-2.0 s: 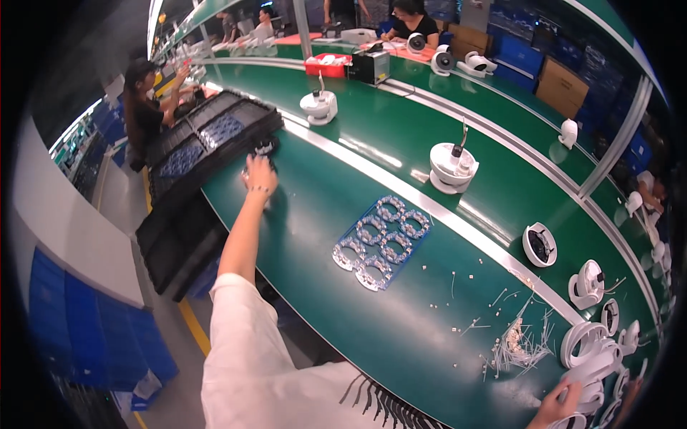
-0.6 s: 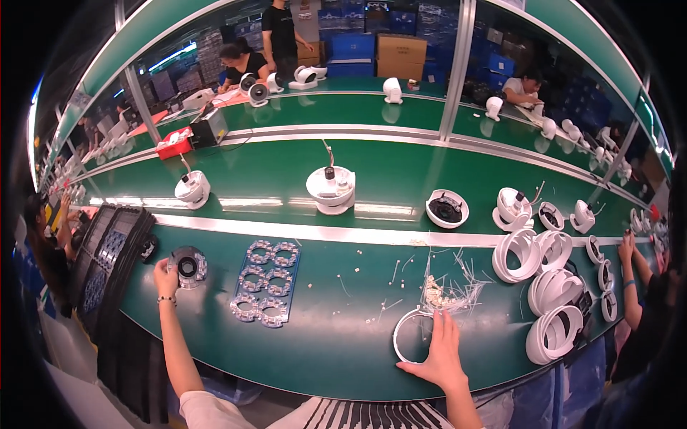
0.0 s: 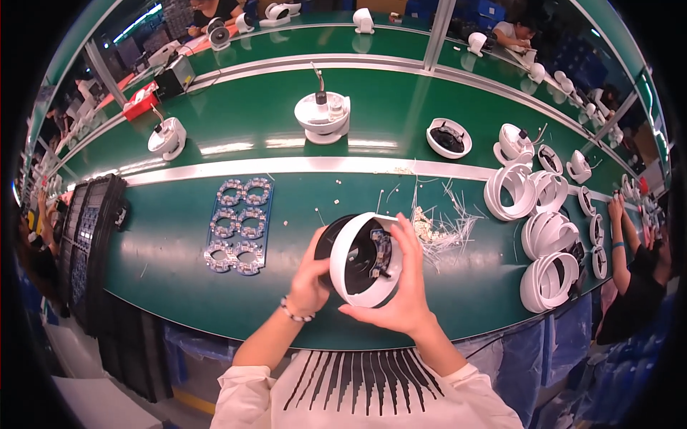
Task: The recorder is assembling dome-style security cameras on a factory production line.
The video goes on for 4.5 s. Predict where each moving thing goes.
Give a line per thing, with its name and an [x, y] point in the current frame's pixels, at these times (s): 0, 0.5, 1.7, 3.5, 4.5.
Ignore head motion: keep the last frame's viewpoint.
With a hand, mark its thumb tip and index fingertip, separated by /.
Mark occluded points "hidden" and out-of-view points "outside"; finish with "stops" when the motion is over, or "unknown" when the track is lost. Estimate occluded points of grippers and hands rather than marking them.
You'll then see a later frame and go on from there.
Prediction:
black round camera insert with circuit board: [352, 253] [350, 258] [355, 256] [469, 295] [359, 124]
white plastic housing ring: [367, 260] [369, 264] [356, 257] [470, 292] [360, 126]
left hand: [326, 252]/[338, 223] [313, 237]/[361, 229] [304, 225]/[350, 208] [332, 236]/[363, 228] [328, 114]/[336, 115]
right hand: [347, 305]/[400, 224] [353, 320]/[406, 226] [348, 313]/[375, 211] [348, 301]/[401, 232] [485, 204]/[504, 188]

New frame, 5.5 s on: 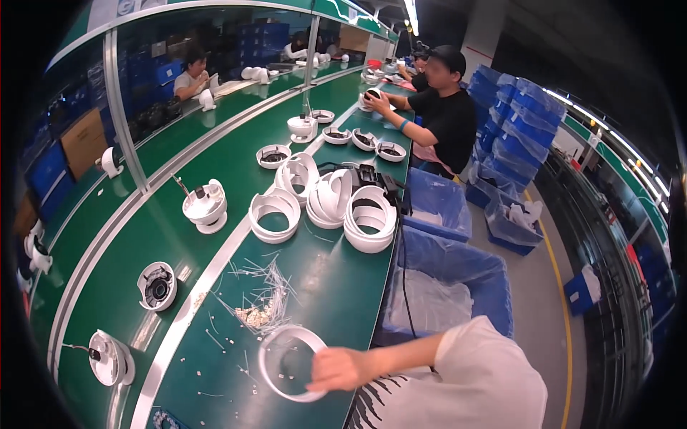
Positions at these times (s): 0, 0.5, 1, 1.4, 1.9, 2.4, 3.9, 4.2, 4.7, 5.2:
black round camera insert with circuit board: hidden hidden hidden [248, 411] [249, 404] [258, 392] [276, 382] [281, 377] [279, 380] [182, 341]
white plastic housing ring: [294, 364] [310, 380] [311, 353] [325, 334] [320, 334] [308, 326] [288, 376] [288, 375] [284, 380] [183, 334]
right hand: [322, 382]/[310, 382] [329, 403]/[318, 400] [341, 374]/[332, 374] [353, 355]/[337, 353] [343, 358]/[295, 309] [323, 362]/[300, 290] [322, 399]/[259, 338] [324, 396]/[258, 339] [320, 403]/[257, 344] [325, 404]/[290, 363]

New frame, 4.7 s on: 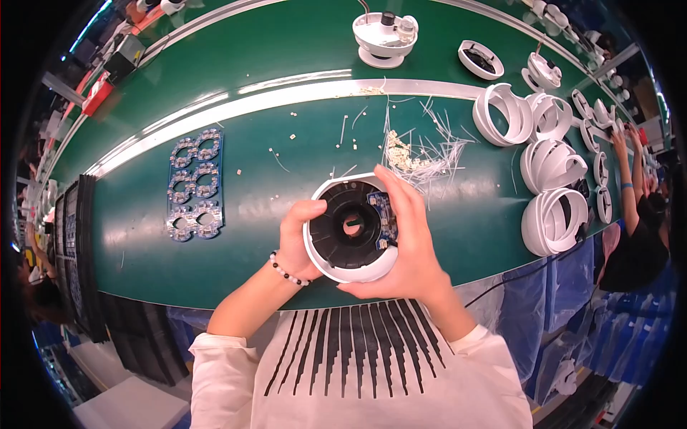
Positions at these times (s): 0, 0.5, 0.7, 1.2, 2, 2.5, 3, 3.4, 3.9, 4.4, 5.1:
black round camera insert with circuit board: [351, 226] [315, 97] [263, 64] [274, 53] [207, 71] stops
white plastic housing ring: [352, 228] [317, 95] [263, 64] [273, 56] [207, 71] stops
blue six-ring circuit board panel: [194, 184] [194, 184] [194, 184] [194, 184] [194, 184] [194, 184] [194, 184] [194, 184] [194, 184] [197, 184] [115, 213]
blue six-ring circuit board panel: hidden [72, 238] [72, 238] [72, 238] [72, 238] [74, 238] [69, 235] [47, 191] [285, 208] [331, 218] [300, 221]
left hand: [311, 196]/[359, 188] [282, 82]/[299, 82] [241, 64]/[246, 64] [262, 47]/[265, 54] [75, 235]/[74, 232] [84, 238]/[77, 244] [71, 233]/[70, 239] [36, 221]/[46, 219] [210, 225]/[240, 228] [231, 213]/[191, 187] [134, 217]/[100, 199]
right hand: [345, 281]/[381, 176] [342, 280]/[376, 223] [331, 290]/[340, 245] [333, 283]/[344, 239] [331, 283]/[319, 257] [338, 289]/[336, 267] [345, 289]/[345, 267] [340, 275]/[329, 258] [335, 246]/[338, 210] [372, 236]/[363, 215] [333, 225]/[329, 219]

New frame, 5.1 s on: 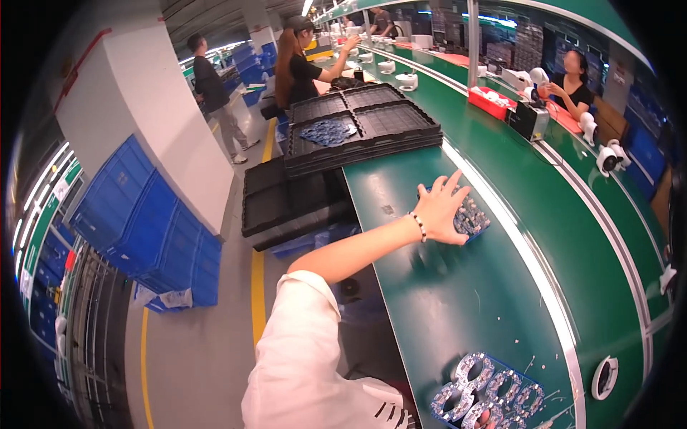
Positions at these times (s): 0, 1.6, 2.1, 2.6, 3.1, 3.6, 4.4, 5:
blue six-ring circuit board panel: [459, 212] [417, 179] stops
blue six-ring circuit board panel: [486, 395] [490, 309] [469, 265] [481, 282] stops
left hand: [460, 237]/[466, 189] [467, 288]/[471, 283] [445, 243]/[441, 231] [487, 242]/[491, 237] [499, 253]/[494, 249] [500, 250]/[495, 249] [506, 253]/[502, 252] [519, 269]/[519, 262]
right hand: [492, 421]/[489, 412] [471, 404]/[501, 389] unknown

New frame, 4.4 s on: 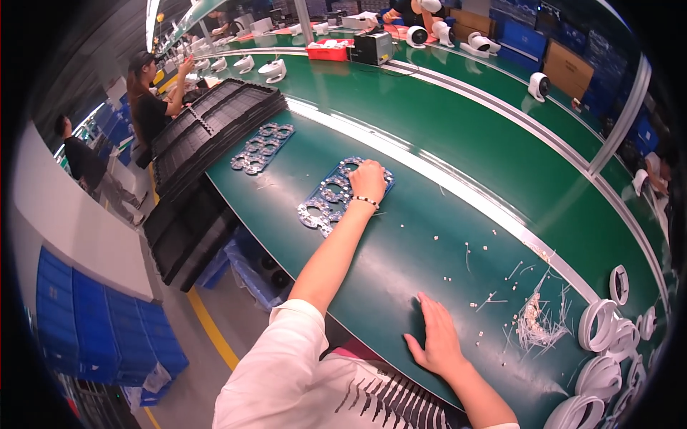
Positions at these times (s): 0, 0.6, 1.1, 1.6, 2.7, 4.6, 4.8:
left hand: [382, 169]/[377, 170] [398, 175]/[394, 169] [385, 176]/[379, 177] [429, 198]/[430, 198] [360, 169]/[353, 172] [388, 176]/[386, 169] [371, 170]/[368, 168]

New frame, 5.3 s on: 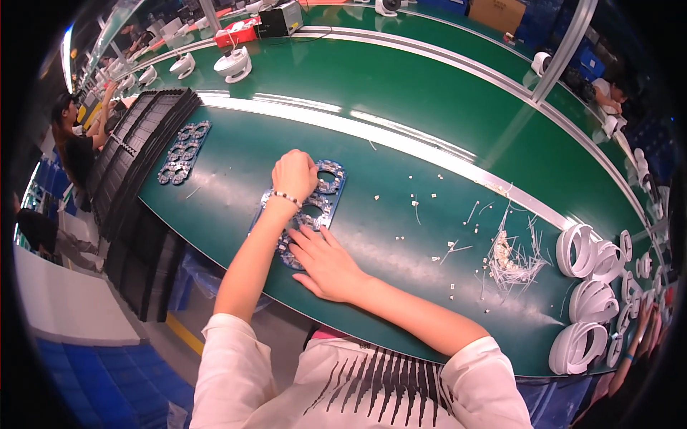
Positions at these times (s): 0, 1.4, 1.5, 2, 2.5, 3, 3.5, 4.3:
left hand: [313, 168]/[310, 169] [331, 184]/[327, 178] [346, 178]/[341, 173] [343, 170]/[338, 170] [323, 169]/[324, 165] [342, 182]/[338, 179] [351, 184]/[349, 181] [311, 169]/[305, 166]
right hand: [299, 275]/[294, 246] [306, 275]/[300, 244] [318, 271]/[309, 239] [313, 273]/[304, 240] [300, 275]/[298, 242] [300, 277]/[295, 242] [300, 279]/[296, 244] [312, 275]/[308, 243]

